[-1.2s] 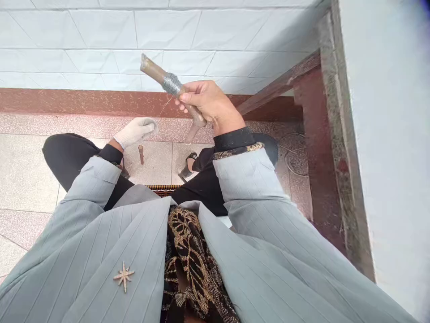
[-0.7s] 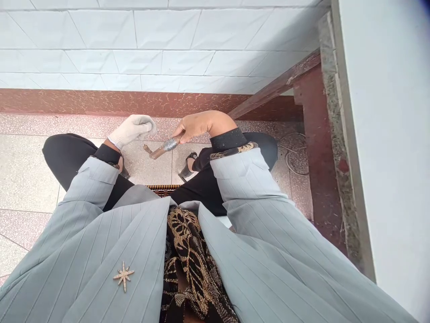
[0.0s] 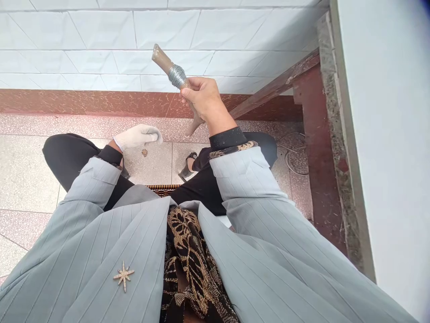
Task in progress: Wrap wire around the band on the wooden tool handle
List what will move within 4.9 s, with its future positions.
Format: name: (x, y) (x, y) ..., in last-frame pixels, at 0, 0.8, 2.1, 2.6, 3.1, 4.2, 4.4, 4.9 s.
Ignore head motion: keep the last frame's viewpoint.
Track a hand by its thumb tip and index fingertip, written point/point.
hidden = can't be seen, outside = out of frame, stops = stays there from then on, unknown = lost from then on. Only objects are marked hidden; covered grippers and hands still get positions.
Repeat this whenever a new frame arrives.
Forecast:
forked wooden handle wrapped with silver wire: (181, 83) (168, 112) (167, 106) (173, 84) (171, 85) (169, 145) (169, 112) (175, 119)
reddish-brown stick with wire coil: (144, 150) hidden (144, 141) (149, 152) (158, 157) (133, 151) (139, 149) (152, 155)
right hand: (175, 92)/(174, 91) (174, 123)/(170, 119) (169, 119)/(159, 110) (173, 105)/(170, 98) (172, 105)/(178, 99) (173, 148)/(169, 145) (174, 122)/(168, 119) (180, 125)/(180, 126)

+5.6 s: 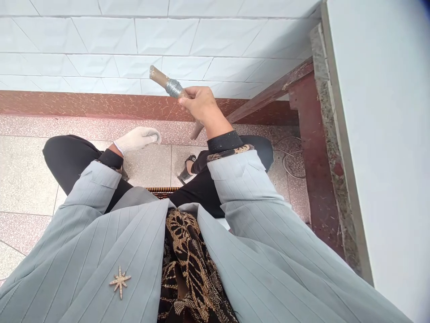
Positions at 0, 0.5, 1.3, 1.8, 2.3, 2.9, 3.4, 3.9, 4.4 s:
forked wooden handle wrapped with silver wire: (177, 91) (174, 154) (177, 138) (163, 123) (171, 103) (173, 95) (168, 152) (170, 97) (173, 81)
reddish-brown stick with wire coil: (142, 156) (136, 155) (143, 158) (164, 154) (153, 145) (146, 148) (139, 157) (149, 146) (158, 144)
left hand: (156, 140)/(157, 145) (153, 137)/(156, 141) (155, 143)/(158, 146) (149, 143)/(157, 141) (140, 133)/(142, 138) (157, 131)/(160, 135) (155, 141)/(158, 144) (151, 136)/(154, 139) (146, 135)/(152, 134)
right hand: (176, 101)/(174, 101) (183, 154)/(180, 153) (184, 137)/(180, 139) (166, 128)/(162, 123) (175, 118)/(178, 114) (167, 102)/(173, 103) (175, 152)/(176, 149) (165, 102)/(173, 107) (172, 94)/(175, 99)

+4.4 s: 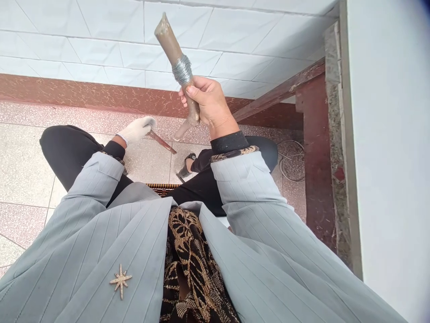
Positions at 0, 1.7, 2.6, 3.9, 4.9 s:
forked wooden handle wrapped with silver wire: (182, 73) (171, 107) (169, 116) (179, 84) (184, 84)
reddish-brown stick with wire coil: (160, 140) (143, 138) (145, 138) (156, 131) (147, 140)
left hand: (148, 129)/(154, 128) (151, 127)/(152, 127) (159, 116)/(151, 125) (135, 100)/(137, 112) (139, 110)/(138, 115)
right hand: (180, 86)/(182, 92) (174, 120)/(175, 116) (175, 126)/(166, 119) (180, 102)/(177, 103) (188, 99)/(186, 102)

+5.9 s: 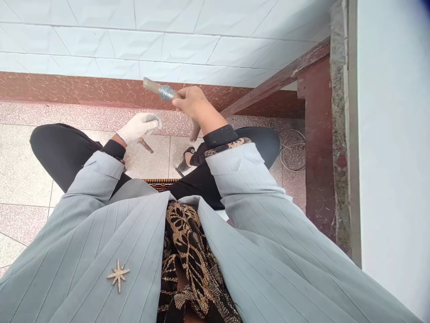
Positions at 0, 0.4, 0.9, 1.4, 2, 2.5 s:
forked wooden handle wrapped with silver wire: (170, 95) (162, 135) (169, 112) (159, 110) (166, 92) (182, 67)
reddish-brown stick with wire coil: (144, 144) (141, 144) (151, 137) (155, 140) (144, 134) (161, 127)
left hand: (157, 126)/(159, 129) (155, 129)/(156, 131) (154, 129)/(155, 130) (158, 118)/(160, 122) (150, 99)/(155, 105) (158, 134)/(166, 118)
right hand: (171, 104)/(171, 106) (167, 141)/(168, 140) (171, 118)/(177, 112) (161, 118)/(161, 116) (168, 105)/(170, 104) (176, 78)/(173, 82)

